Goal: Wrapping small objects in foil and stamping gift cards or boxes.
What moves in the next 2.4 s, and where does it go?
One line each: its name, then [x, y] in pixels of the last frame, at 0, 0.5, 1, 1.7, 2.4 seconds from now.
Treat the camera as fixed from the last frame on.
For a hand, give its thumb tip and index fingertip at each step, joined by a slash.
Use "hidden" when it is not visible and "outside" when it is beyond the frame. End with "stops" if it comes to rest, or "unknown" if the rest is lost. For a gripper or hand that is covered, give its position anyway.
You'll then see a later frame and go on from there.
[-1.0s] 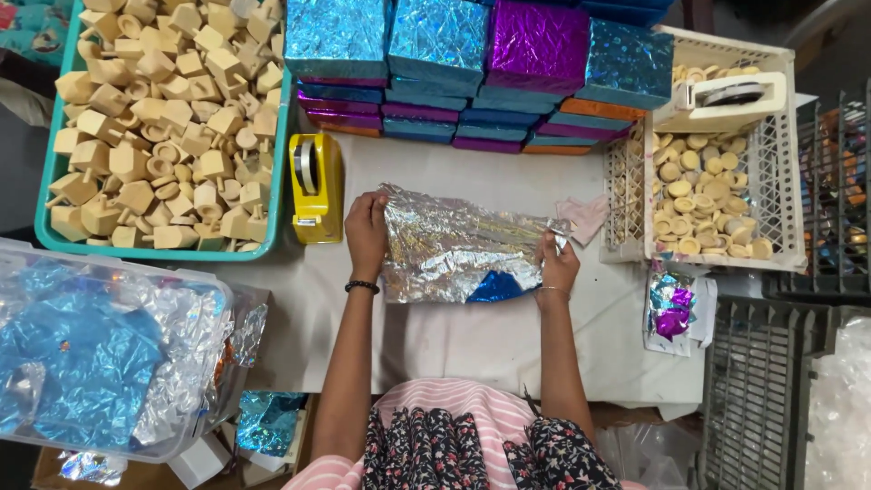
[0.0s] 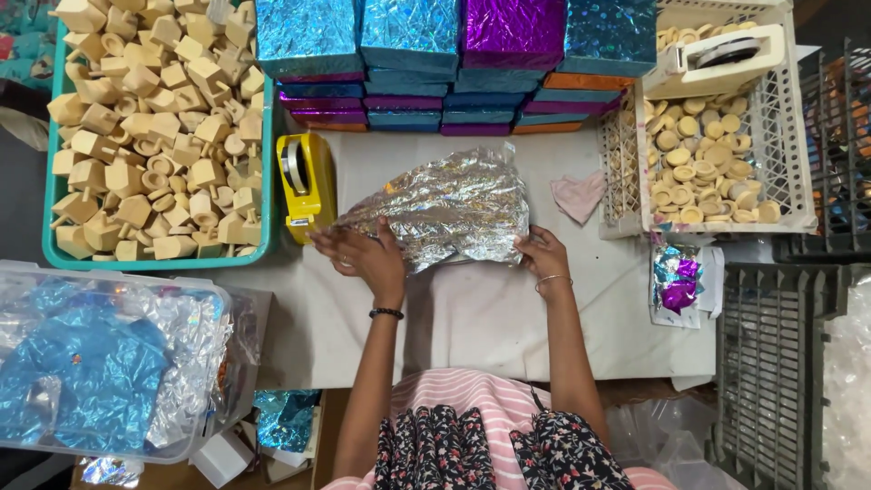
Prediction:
silver and blue foil sheet: [442, 211] [435, 209] [428, 200] [433, 224] [440, 213]
left hand: [381, 219]/[322, 226] [418, 238]/[399, 226] [419, 253]/[424, 246] [406, 259]/[412, 255] [408, 257]/[409, 255]

